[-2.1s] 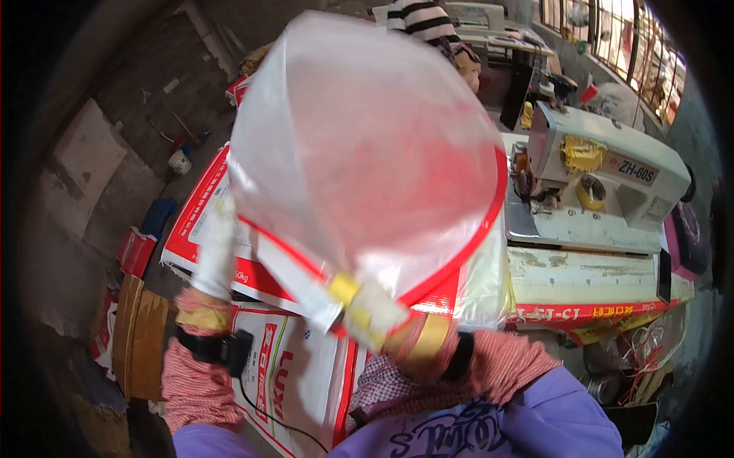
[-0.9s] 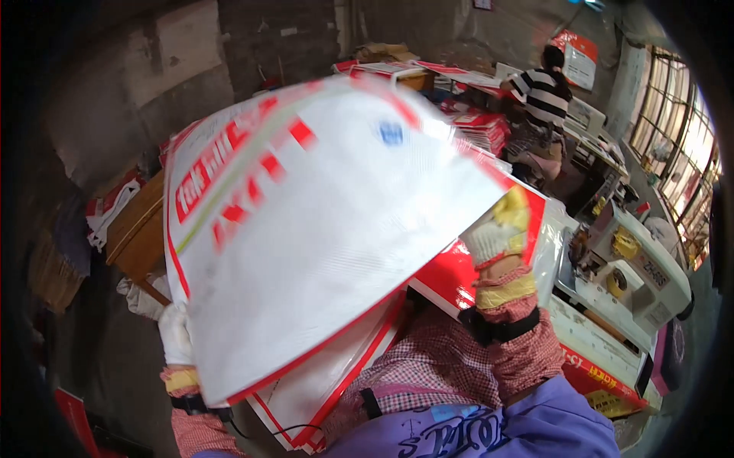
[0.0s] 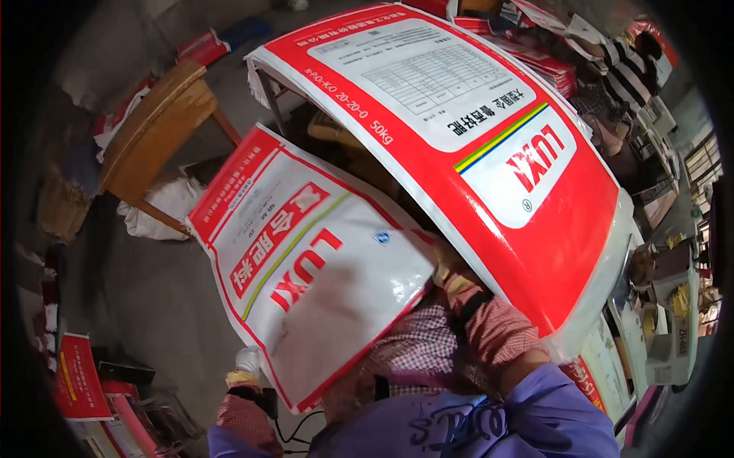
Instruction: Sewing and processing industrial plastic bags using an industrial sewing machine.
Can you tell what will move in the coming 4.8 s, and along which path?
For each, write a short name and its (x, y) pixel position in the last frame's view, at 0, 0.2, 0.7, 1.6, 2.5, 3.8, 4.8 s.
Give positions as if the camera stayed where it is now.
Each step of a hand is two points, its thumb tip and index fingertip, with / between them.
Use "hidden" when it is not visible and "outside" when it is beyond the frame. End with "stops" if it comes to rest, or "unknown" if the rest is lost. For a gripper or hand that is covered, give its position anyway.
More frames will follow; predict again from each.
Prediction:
red and white LUXI plastic bag: (310, 263) (327, 261) (310, 264) (396, 337) stops
red and white LUXI plastic bag: (476, 149) (476, 149) (476, 149) (476, 149) (476, 149) (472, 160) (452, 123)
left hand: (255, 357)/(254, 357) (268, 355)/(266, 354) (254, 362)/(250, 362) (338, 285)/(333, 269) (595, 274)/(585, 274) (628, 306)/(632, 300) (674, 155)/(673, 151)
right hand: (410, 227)/(399, 231) (413, 228)/(402, 232) (400, 252)/(387, 256) (500, 319)/(495, 314) (585, 297)/(583, 290) (618, 200)/(603, 191) (524, 241)/(518, 227)

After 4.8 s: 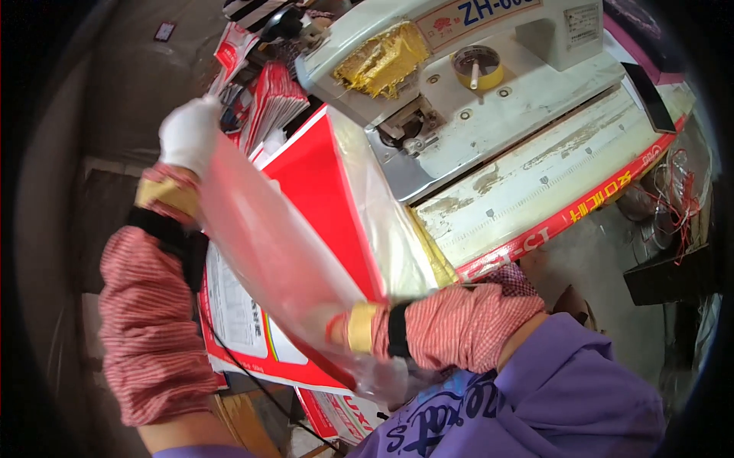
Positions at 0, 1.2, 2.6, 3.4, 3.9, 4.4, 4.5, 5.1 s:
red and white LUXI plastic bag: (275, 269) (304, 286) (378, 250) (326, 204) (313, 228) (289, 172) (280, 187) (276, 150)
left hand: (212, 116)/(211, 113) (169, 68)/(185, 81) (318, 87)/(317, 86) (379, 356)/(380, 334) (458, 407)/(454, 402) (388, 332)/(385, 329) (306, 386)/(305, 379) (417, 278)/(396, 261)
right hand: (311, 318)/(310, 308) (398, 289)/(402, 274) (441, 233)/(430, 230) (396, 179)/(397, 171) (421, 235)/(425, 238) (418, 206)/(422, 206) (402, 203)/(409, 204) (382, 261)/(379, 255)

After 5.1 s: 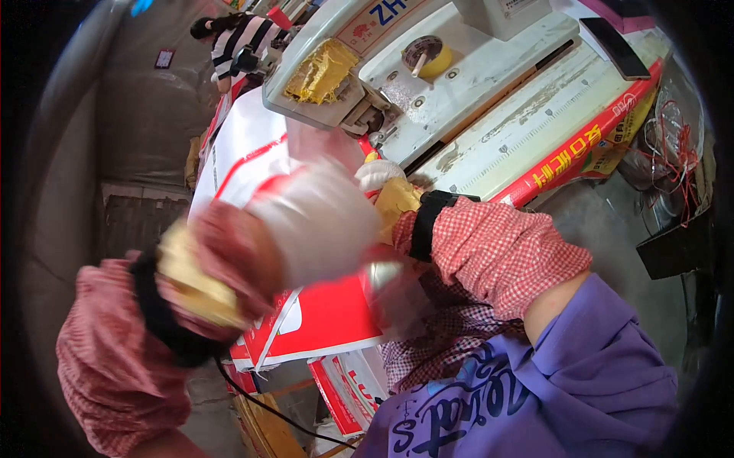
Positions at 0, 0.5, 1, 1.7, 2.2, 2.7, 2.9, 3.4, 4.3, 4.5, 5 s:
red and white LUXI plastic bag: (270, 160) (298, 215) (287, 204) (242, 183) (252, 249) (308, 287) (289, 332) (337, 407) (345, 400) (312, 384) (312, 384)
left hand: (363, 247)/(344, 235) (411, 328)/(413, 317) (321, 339)/(322, 338) (325, 161)/(324, 159) (144, 304)/(128, 297) (310, 383)/(318, 373) (295, 416)/(304, 415) (426, 450)/(430, 447) (374, 432)/(370, 433) (321, 394)/(321, 385) (400, 270)/(377, 264)
right hand: (367, 247)/(365, 242) (370, 211)/(374, 202) (449, 231)/(449, 217) (345, 198)/(348, 167) (268, 333)/(282, 337) (342, 280)/(340, 285) (346, 213)/(332, 237) (328, 315)/(333, 326) (376, 314)/(374, 321) (367, 407)/(377, 407) outside/(371, 445)

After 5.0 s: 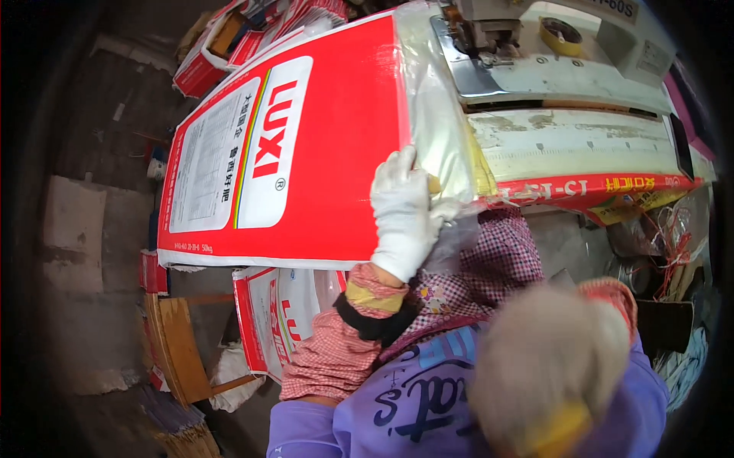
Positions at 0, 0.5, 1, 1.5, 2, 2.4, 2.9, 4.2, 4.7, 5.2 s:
red and white LUXI plastic bag: (292, 155) (292, 155) (288, 146) (306, 145) (290, 150) (280, 168) (298, 208) (307, 166) (297, 204) (371, 208)
left hand: (446, 200)/(422, 181) (431, 220)/(420, 189) (394, 186)/(392, 168) (290, 141)/(294, 140) (311, 242)/(309, 232) (309, 299)/(319, 294) (369, 58)/(371, 56) outside outside (439, 40)/(445, 33)
right hand: outside/(494, 432) (463, 168)/(461, 159) (417, 192)/(429, 185) (418, 195)/(428, 194) (352, 163)/(349, 157) (356, 71)/(362, 74) (322, 135)/(314, 126) (488, 175)/(488, 149) (418, 197)/(403, 147) (549, 247)/(537, 237)

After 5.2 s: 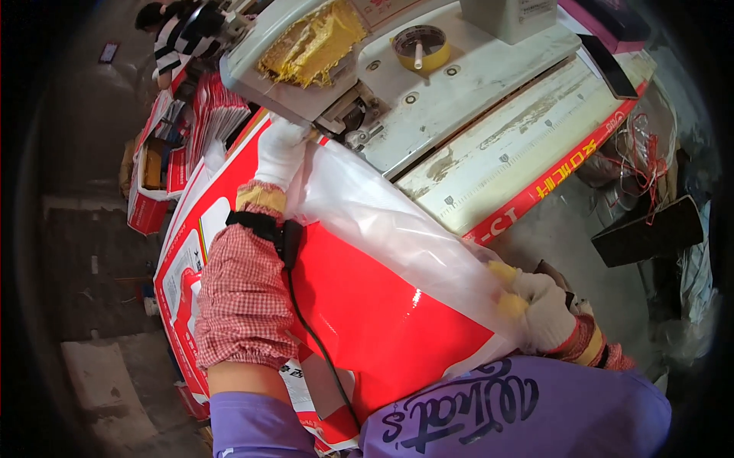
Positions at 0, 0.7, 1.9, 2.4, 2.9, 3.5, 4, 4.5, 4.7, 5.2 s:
red and white LUXI plastic bag: (344, 292) (323, 229) (253, 276) (270, 239) (242, 264) (263, 218) (255, 223) (263, 216) (239, 200) (241, 265)
left hand: (310, 131)/(311, 119) (246, 75)/(243, 64) (398, 423)/(392, 418) (377, 411)/(371, 410) (309, 425)/(301, 414) (250, 245)/(217, 211) (248, 201)/(226, 159) (328, 275)/(306, 235) (195, 224)/(187, 187) (467, 364)/(456, 372)
right hand: (497, 290)/(483, 283) (368, 227)/(365, 199) (385, 225)/(387, 221) (353, 191)/(355, 183) (357, 185)/(374, 188) (361, 206)/(356, 192) (355, 176)/(355, 186) (396, 203)/(372, 204) (322, 201)/(328, 200) (325, 208)/(334, 206)

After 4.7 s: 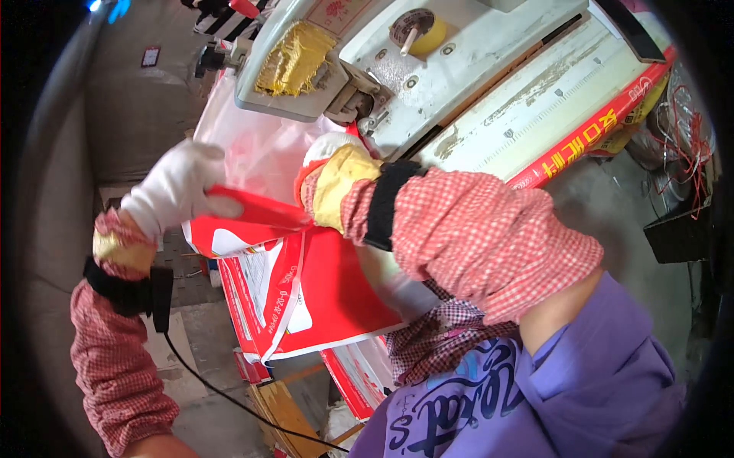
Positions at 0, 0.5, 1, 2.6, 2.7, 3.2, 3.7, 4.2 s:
red and white LUXI plastic bag: (264, 189) (263, 240) (283, 237) (276, 227) (276, 227) (268, 178) (241, 190) (234, 250)
left hand: (224, 212)/(216, 186) (450, 343)/(439, 348) (276, 195)/(298, 182) (372, 204)/(371, 194) (375, 202)/(374, 194) (328, 288)/(304, 277) (374, 171)/(372, 163) (309, 289)/(308, 282)
right hand: (345, 182)/(351, 181) (346, 188)/(352, 186) (352, 197)/(365, 187) (382, 174)/(396, 194) (382, 174)/(397, 194) (387, 199)/(405, 205) (378, 156)/(368, 176) (355, 182)/(349, 171)

